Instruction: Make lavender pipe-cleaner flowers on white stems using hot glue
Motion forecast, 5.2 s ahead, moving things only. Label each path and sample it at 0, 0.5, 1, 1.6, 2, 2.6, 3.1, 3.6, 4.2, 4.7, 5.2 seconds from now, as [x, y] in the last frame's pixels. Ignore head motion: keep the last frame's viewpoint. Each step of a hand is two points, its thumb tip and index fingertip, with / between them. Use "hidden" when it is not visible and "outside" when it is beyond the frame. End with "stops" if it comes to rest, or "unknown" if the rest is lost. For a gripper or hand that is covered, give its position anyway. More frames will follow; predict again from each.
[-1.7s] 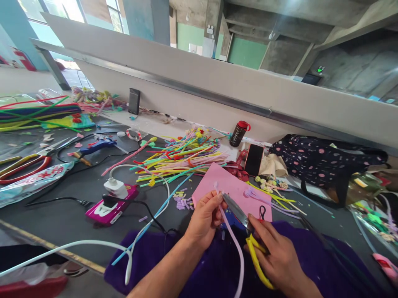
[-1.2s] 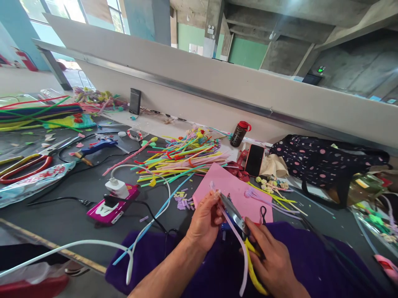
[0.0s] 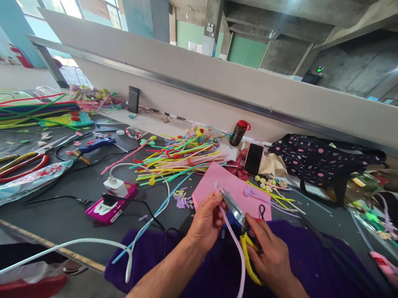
scissors with red and yellow handles: [244, 227] [245, 228] [244, 232] [300, 257] [305, 258] stops
lavender pipe-cleaner flower with stem: [236, 241] [235, 241] [236, 242] [228, 260] [231, 277] [229, 271] [224, 268] [222, 265] [222, 271] [221, 273] [222, 268]
left hand: [224, 196]/[222, 201] [226, 197]/[223, 203] [225, 197]/[224, 204] [243, 215]/[237, 223] [257, 237]/[249, 241] [254, 235]/[246, 238] [253, 235]/[249, 242] [246, 234]/[247, 241] [245, 234]/[245, 241] [245, 234]/[243, 241] [250, 237]/[250, 246]
right hand: [248, 242]/[247, 217] [248, 243]/[247, 218] [246, 247]/[243, 220] [311, 277]/[307, 257] [276, 250]/[269, 243] [257, 238]/[254, 237] [269, 228]/[270, 231] [265, 230]/[263, 235] [261, 232]/[257, 235] [259, 232]/[256, 236] [265, 239]/[256, 221]

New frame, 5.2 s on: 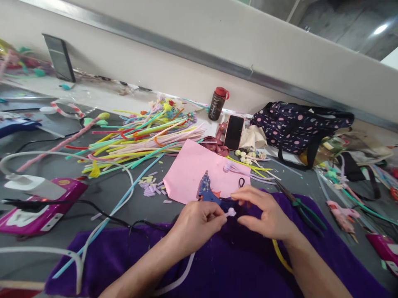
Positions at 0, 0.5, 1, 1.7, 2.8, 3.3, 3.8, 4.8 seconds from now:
lavender pipe-cleaner flower with stem: [192, 257] [194, 252] [194, 250] [198, 240] [198, 238] [197, 240] [195, 242] [196, 238]
left hand: [224, 218]/[224, 226] [229, 223]/[223, 233] [230, 219]/[224, 228] [217, 204]/[211, 208] [216, 204]/[216, 208] [215, 203]/[216, 207] [213, 204]/[217, 206] [221, 203]/[218, 213]
right hand: [239, 217]/[230, 201] [235, 230]/[227, 214] [234, 227]/[225, 214] [217, 209]/[216, 194] [224, 201]/[218, 192] [226, 203]/[218, 192] [222, 202]/[216, 194] [230, 188]/[220, 186]

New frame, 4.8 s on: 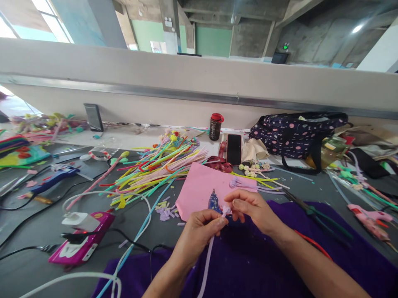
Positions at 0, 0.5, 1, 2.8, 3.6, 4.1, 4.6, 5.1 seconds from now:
lavender pipe-cleaner flower with stem: [209, 252] [209, 256] [207, 248] [247, 275] [261, 280] [271, 263] stops
left hand: [227, 218]/[226, 228] [231, 223]/[227, 234] [221, 212]/[223, 216] [226, 238]/[224, 250] [238, 248]/[231, 230] [245, 239]/[241, 222] [241, 237]/[239, 224] [240, 234]/[236, 217]
right hand: [232, 203]/[225, 202] [229, 223]/[222, 213] [227, 215]/[224, 209] outside/[273, 293] [242, 235]/[242, 239] [240, 227]/[244, 234] [239, 229]/[242, 236] [239, 228]/[238, 228]

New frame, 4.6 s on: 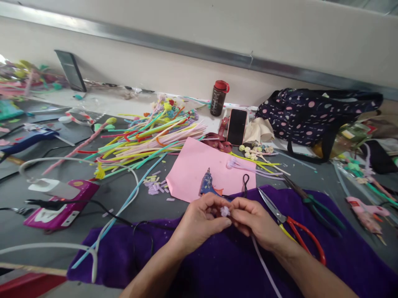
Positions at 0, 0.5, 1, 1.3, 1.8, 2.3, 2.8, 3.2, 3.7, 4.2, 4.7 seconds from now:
left hand: [230, 222]/[230, 208] [229, 219]/[227, 200] [231, 217]/[229, 203] [232, 217]/[230, 206] [231, 215]/[230, 206] [233, 224]/[229, 197] [230, 217]/[230, 208] [230, 216]/[231, 210] [230, 221]/[232, 205] [233, 222]/[235, 214] [235, 226]/[235, 217]
right hand: [229, 213]/[232, 220] [230, 212]/[228, 212] [229, 212]/[229, 215] [230, 212]/[230, 216] [229, 211]/[230, 216] [231, 211]/[230, 214] [231, 213]/[231, 218] [230, 213]/[231, 219] [234, 214]/[236, 219] [233, 217]/[235, 223] [232, 219]/[236, 224]

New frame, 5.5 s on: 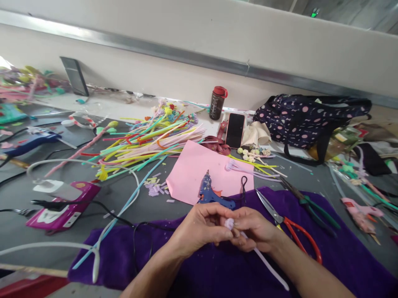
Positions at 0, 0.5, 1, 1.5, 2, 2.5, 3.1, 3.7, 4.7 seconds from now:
left hand: [235, 236]/[235, 221] [236, 234]/[232, 226] [234, 232]/[231, 204] [231, 221]/[230, 213] [230, 218]/[230, 217] [229, 217]/[229, 216] [229, 217]/[229, 217] [229, 219]/[230, 217] [228, 216]/[226, 207]
right hand: [230, 225]/[234, 235] [230, 227]/[235, 235] [232, 211]/[234, 222] [230, 217]/[232, 229] [230, 218]/[234, 229] [230, 219]/[232, 229] [230, 219]/[231, 228] [230, 219]/[231, 231] [232, 207]/[229, 218]

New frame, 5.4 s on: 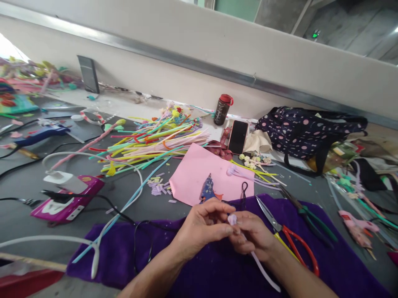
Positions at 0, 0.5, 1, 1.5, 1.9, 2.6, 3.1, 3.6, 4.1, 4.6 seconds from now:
lavender pipe-cleaner flower with stem: [253, 253] [253, 254] [253, 251] [248, 252] [227, 256] [220, 231] [220, 236] [205, 245] [211, 244] [210, 241]
left hand: [234, 232]/[235, 213] [236, 232]/[236, 220] [231, 226]/[229, 205] [234, 222]/[232, 216] [230, 219]/[230, 224] [214, 202]/[212, 205] [220, 208]/[213, 210] [210, 202]/[206, 206] [220, 212]/[215, 214] [220, 212]/[217, 215]
right hand: [232, 221]/[235, 233] [230, 223]/[235, 235] [235, 213]/[236, 225] [235, 211]/[233, 215] [228, 209]/[224, 209] [223, 205]/[223, 211] [225, 210]/[230, 211] [227, 215]/[230, 213] [237, 195]/[232, 186] [227, 205]/[224, 193]

